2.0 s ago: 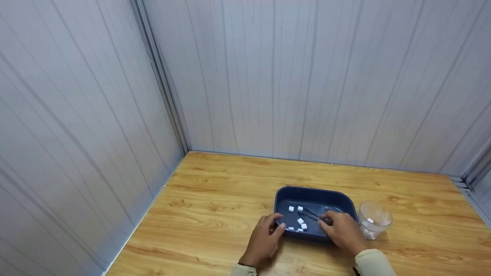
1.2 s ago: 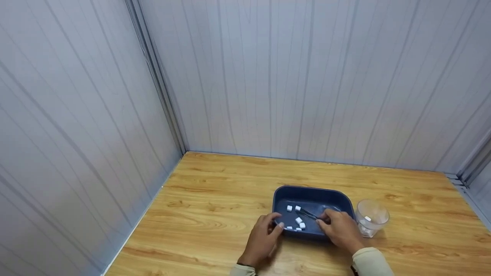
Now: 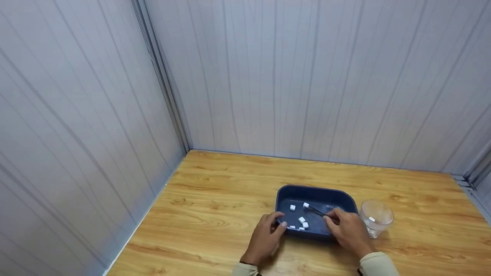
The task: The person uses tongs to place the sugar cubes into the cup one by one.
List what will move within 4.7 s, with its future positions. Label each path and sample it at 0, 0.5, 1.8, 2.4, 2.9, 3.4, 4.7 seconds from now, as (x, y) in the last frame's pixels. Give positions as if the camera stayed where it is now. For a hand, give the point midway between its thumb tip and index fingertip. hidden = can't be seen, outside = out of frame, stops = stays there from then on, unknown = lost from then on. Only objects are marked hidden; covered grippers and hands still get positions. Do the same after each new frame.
metal tongs: (321, 214) (325, 214) (344, 215) (351, 216) (359, 216) (367, 217) (389, 224)
white sugar cube: (306, 205) (310, 205) (328, 204) (335, 204) (342, 204) (349, 203) (372, 208)
right hand: (323, 215) (327, 216) (348, 219) (356, 221) (364, 222) (372, 223) (397, 230)

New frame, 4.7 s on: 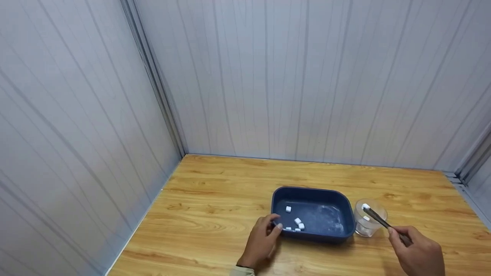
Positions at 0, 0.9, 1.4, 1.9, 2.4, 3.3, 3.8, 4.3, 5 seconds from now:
metal tongs: (383, 222) (387, 227) (383, 222) (358, 220) (340, 218) (335, 222) (329, 221) (323, 222) (325, 223)
right hand: (390, 228) (392, 233) (390, 229) (365, 227) (343, 223) (336, 224) (328, 223) (323, 223) (324, 224)

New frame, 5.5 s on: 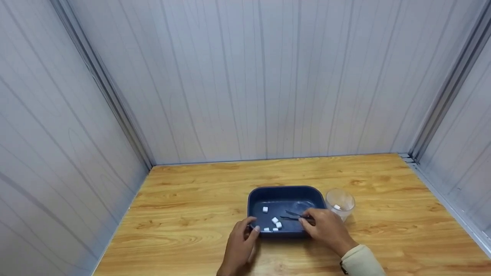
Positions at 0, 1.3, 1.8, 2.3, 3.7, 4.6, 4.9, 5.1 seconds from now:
metal tongs: (299, 218) (290, 221) (292, 219) (294, 218) (304, 217) (313, 215) (316, 214) (317, 213)
white sugar cube: (275, 220) (275, 219) (276, 216) (279, 214) (289, 212) (297, 208) stops
right hand: (298, 218) (289, 222) (291, 221) (294, 219) (305, 218) (314, 216) (317, 215) (318, 215)

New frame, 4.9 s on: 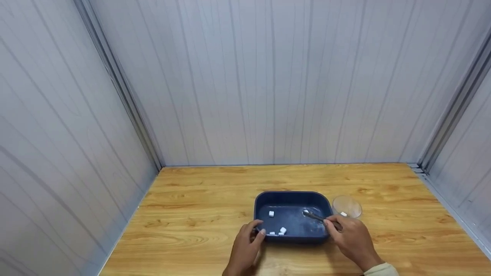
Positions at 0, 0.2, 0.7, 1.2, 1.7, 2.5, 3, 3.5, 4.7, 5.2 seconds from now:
metal tongs: (322, 219) (323, 219) (333, 216) (346, 213) (355, 214) (356, 218) (358, 218) (360, 216) (357, 215) (349, 218)
white sugar cube: (305, 212) (306, 211) (315, 207) (329, 203) (338, 203) (339, 207) (341, 207) (344, 205) hidden hidden
right hand: (323, 221) (325, 220) (334, 218) (349, 216) (358, 217) (360, 221) (360, 220) (363, 220) (361, 219) (352, 220)

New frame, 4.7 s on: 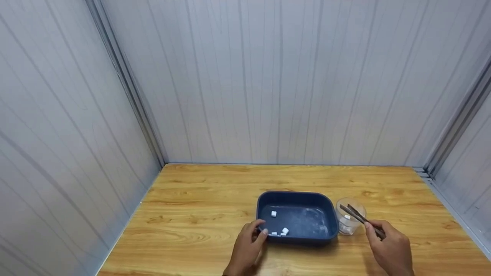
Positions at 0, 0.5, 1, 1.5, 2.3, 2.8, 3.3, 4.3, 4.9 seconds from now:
metal tongs: (361, 219) (354, 221) (344, 219) (329, 220) (318, 225) (317, 228) (314, 230) (307, 231) (305, 232)
right hand: (365, 222) (356, 223) (349, 223) (333, 224) (321, 229) (319, 230) (315, 230) (309, 231) (307, 232)

